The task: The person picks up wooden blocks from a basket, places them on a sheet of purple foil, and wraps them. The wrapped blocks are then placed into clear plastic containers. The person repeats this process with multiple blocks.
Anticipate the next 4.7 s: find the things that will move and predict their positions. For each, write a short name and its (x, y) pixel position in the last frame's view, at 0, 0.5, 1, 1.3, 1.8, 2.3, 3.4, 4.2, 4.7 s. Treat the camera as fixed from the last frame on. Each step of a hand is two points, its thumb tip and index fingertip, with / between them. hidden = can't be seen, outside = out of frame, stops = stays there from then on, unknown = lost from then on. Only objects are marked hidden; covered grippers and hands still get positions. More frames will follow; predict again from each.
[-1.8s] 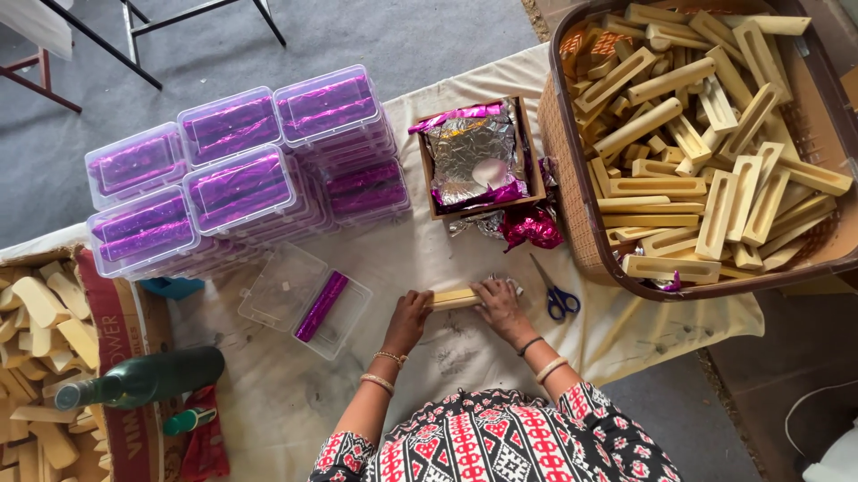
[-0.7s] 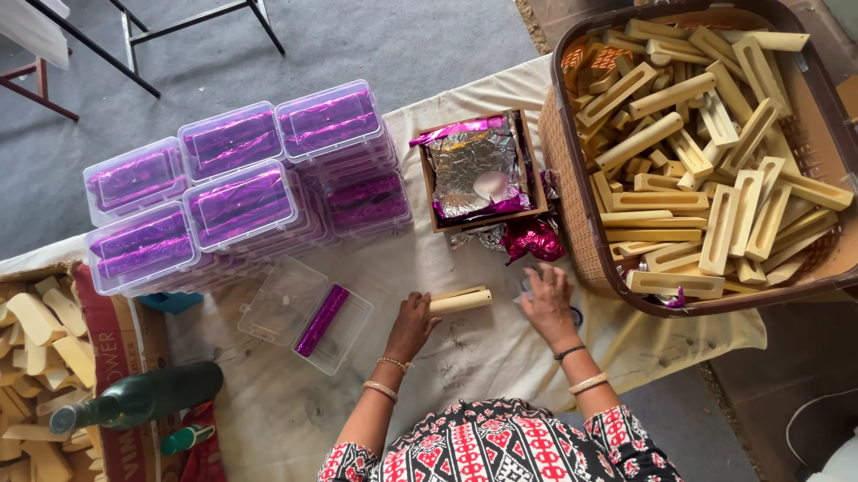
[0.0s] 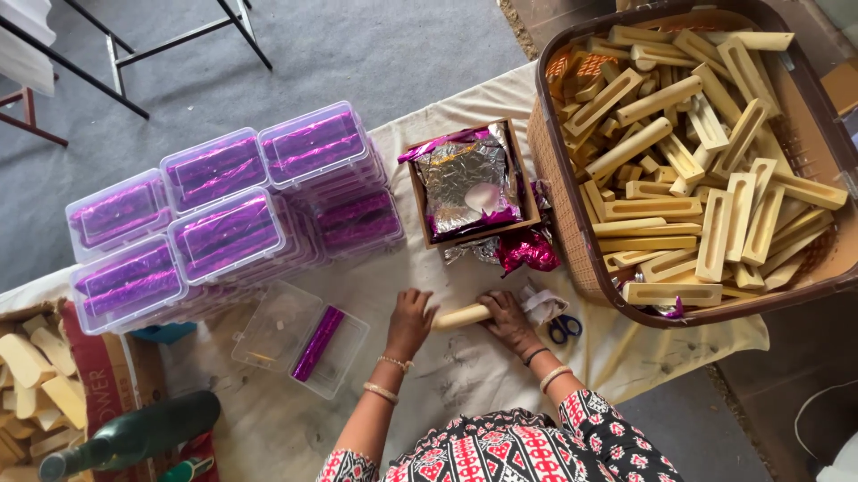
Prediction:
wooden block: (461, 316) (461, 310) (461, 310) (461, 310) (461, 310) (461, 310) (466, 309) (423, 321) (425, 340)
purple foil sheet: hidden hidden (466, 176) (465, 188) (462, 210) (436, 223) (406, 357) (411, 361) (424, 367)
left hand: (436, 307)/(431, 293) (443, 220)/(448, 209) (473, 220)/(458, 216) (473, 224)/(467, 221) (441, 205)/(437, 207) (413, 238)/(412, 230) (435, 373)/(436, 365) (438, 385)/(435, 363) (421, 372)/(395, 332)
right hand: (479, 322)/(477, 298) (486, 266)/(488, 254) (475, 201)/(492, 173) (478, 195)/(498, 177) (489, 186)/(507, 174) (475, 201)/(498, 175) (475, 327)/(470, 310) (431, 339)/(427, 319) (438, 359)/(432, 338)

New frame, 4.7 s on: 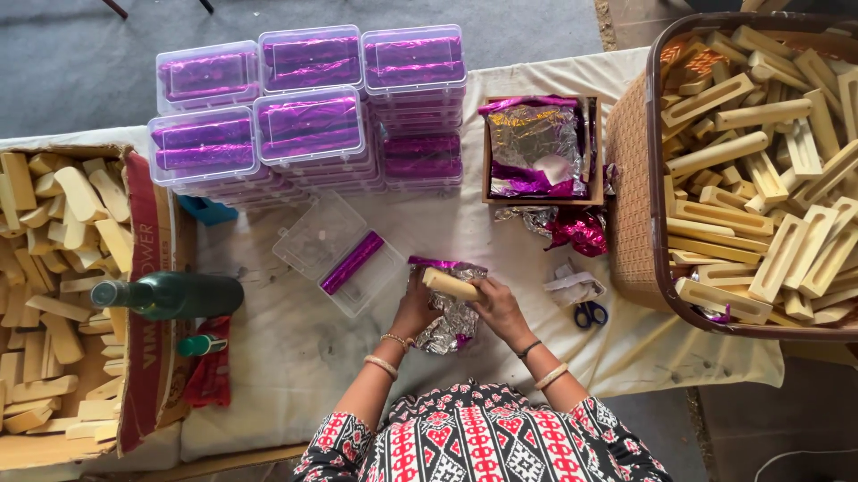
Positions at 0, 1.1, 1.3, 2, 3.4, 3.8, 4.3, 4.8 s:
purple foil sheet: (446, 309) (441, 311) (443, 311) (455, 294) (454, 291) (455, 288) (454, 278) (453, 274)
left hand: (442, 313)/(428, 269) (421, 302)/(419, 288) (420, 302)/(420, 288) (427, 292)/(428, 271) (426, 294)/(423, 280) (429, 293)/(424, 276) (429, 290)/(425, 276) (425, 281)/(419, 279)
right hand: (469, 303)/(469, 281) (466, 304)/(465, 284) (473, 280)/(487, 263) (492, 251)/(502, 253) (484, 286)/(485, 272) (498, 288)/(488, 271) (484, 292)/(485, 281) (476, 273)/(481, 262)

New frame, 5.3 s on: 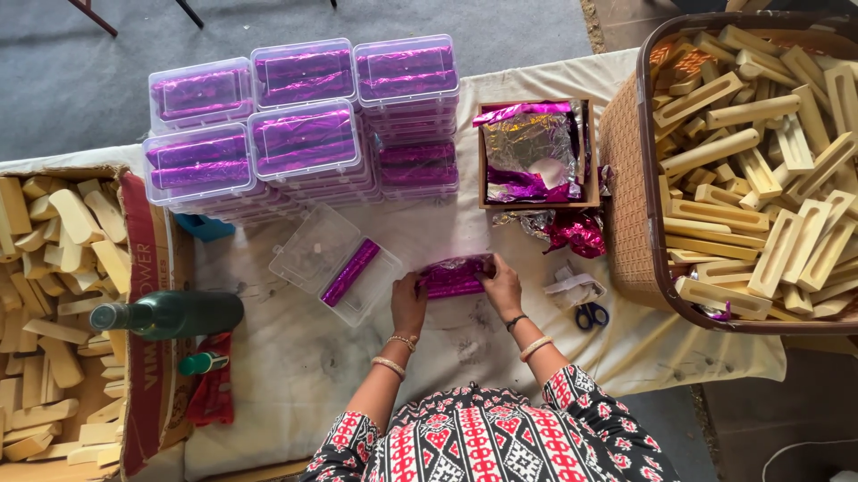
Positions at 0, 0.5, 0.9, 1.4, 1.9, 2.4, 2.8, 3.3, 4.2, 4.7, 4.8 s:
left hand: (425, 286)/(421, 279) (424, 287)/(425, 280) (442, 297)/(446, 288) (454, 304)/(457, 291) (450, 300)/(454, 283) stops
right hand: (480, 273)/(489, 267) (483, 280)/(471, 272) (478, 277)/(474, 273) (478, 280)/(469, 271) (481, 278)/(476, 273) (481, 282)/(477, 275) (478, 280)/(479, 276) (474, 278)/(478, 278) (501, 266)/(510, 267) (469, 315)/(480, 311) (468, 319)/(479, 317)

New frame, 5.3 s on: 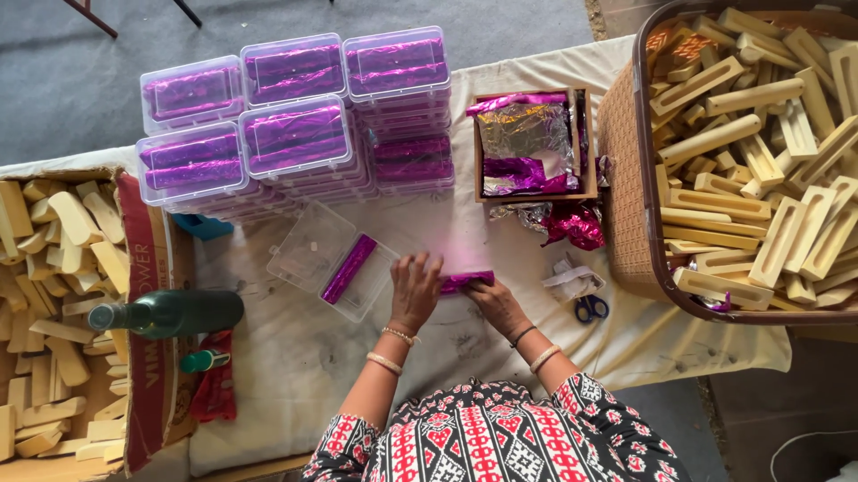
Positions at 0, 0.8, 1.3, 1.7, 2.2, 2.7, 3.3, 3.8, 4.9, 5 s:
wooden block: (457, 281) (451, 284) (456, 285) (455, 284) (460, 284) (458, 282) (456, 283) (450, 264) (451, 291) (453, 293)
purple foil sheet: (459, 281) (453, 286) (458, 292) (458, 291) (463, 289) (461, 287) (457, 285) (450, 264) (453, 291) (454, 293)
left hand: (442, 278)/(440, 257) (449, 307)/(453, 300) (447, 308)/(454, 300) (459, 315)/(451, 305) (438, 297)/(449, 283) (439, 296)/(447, 287) (432, 295)/(443, 272) (425, 275)/(432, 259) (442, 314)/(436, 279) (435, 308)/(435, 280)
right hand: (476, 297)/(461, 287) (482, 294)/(474, 287) (493, 295)/(488, 293) (496, 296)/(486, 290) (498, 299)/(487, 292) (488, 293)/(492, 289) (478, 291)/(473, 273) (471, 270)/(466, 255) (475, 292)/(471, 277) (475, 295)/(473, 278)

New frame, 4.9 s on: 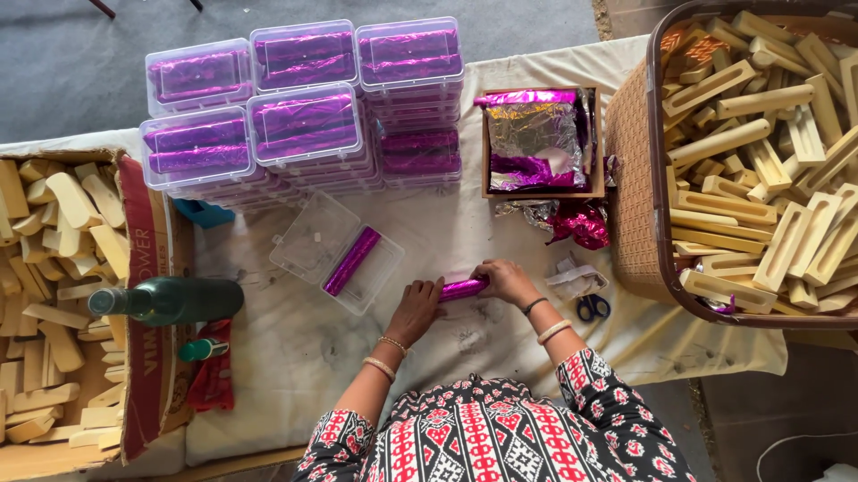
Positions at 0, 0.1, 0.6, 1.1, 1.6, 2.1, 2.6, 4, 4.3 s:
wooden block: (456, 291) (457, 292) (443, 297) (384, 272) (366, 264) (371, 261) (373, 268) stops
purple foil sheet: (457, 291) (458, 292) (443, 297) (384, 272) (366, 264) (371, 261) (373, 268) stops
left hand: (445, 313)/(440, 278) (438, 307)/(440, 279) (423, 317)/(426, 296) (365, 295)/(361, 269) (362, 287)/(347, 265) (357, 290)/(348, 269) (362, 291)/(354, 274) (307, 271)/(270, 270) (307, 267)/(290, 258)
right hand: (480, 292)/(476, 277) (480, 295)/(478, 278) (467, 301)/(453, 281) (402, 259)/(387, 253) (382, 247)/(370, 242) (391, 247)/(381, 241) (379, 243)/(382, 243) (412, 262)/(400, 254) (391, 269)/(387, 259)

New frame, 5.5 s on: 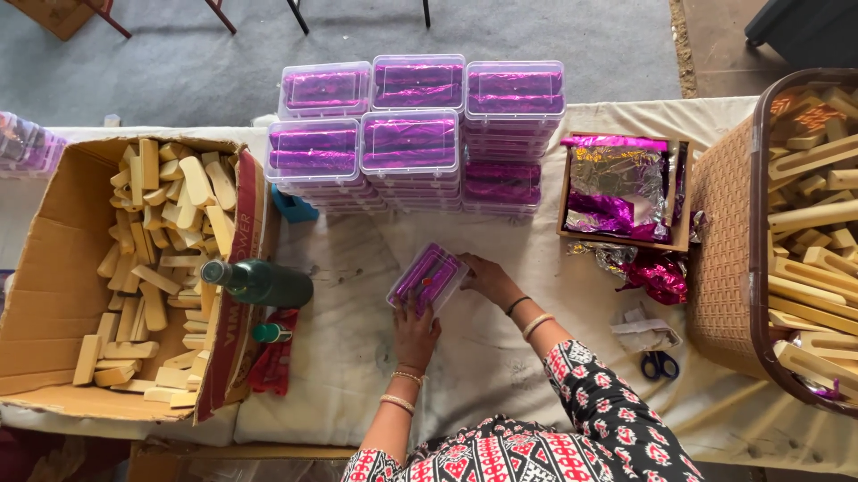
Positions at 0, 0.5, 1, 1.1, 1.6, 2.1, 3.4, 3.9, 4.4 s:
purple foil sheet: (436, 283) (435, 282) (443, 289) (443, 289) (462, 294) (513, 198) hidden hidden hidden
clear plastic container with hinged lid: (428, 280) (425, 280) (434, 285) (434, 286) (454, 290) (513, 192) (485, 172) stops
purple foil-wrapped block: (418, 273) (416, 273) (427, 275) (426, 276) (447, 278) (514, 183) hidden hidden hidden
left hand: (435, 318)/(427, 298) (433, 316)/(427, 299) (435, 324)/(433, 307) (435, 324)/(433, 307) (451, 329)/(449, 314) (456, 329)/(445, 301) (451, 325)/(442, 299) (448, 324)/(439, 300) (443, 331)/(433, 304)
right hand: (461, 290)/(456, 255) (460, 286)/(457, 258) (467, 300)/(469, 274) (466, 300)/(469, 277) (490, 287)/(491, 283) (550, 206)/(555, 207) (574, 358)/(576, 339) (578, 354)/(580, 350) (789, 215)/(796, 202)

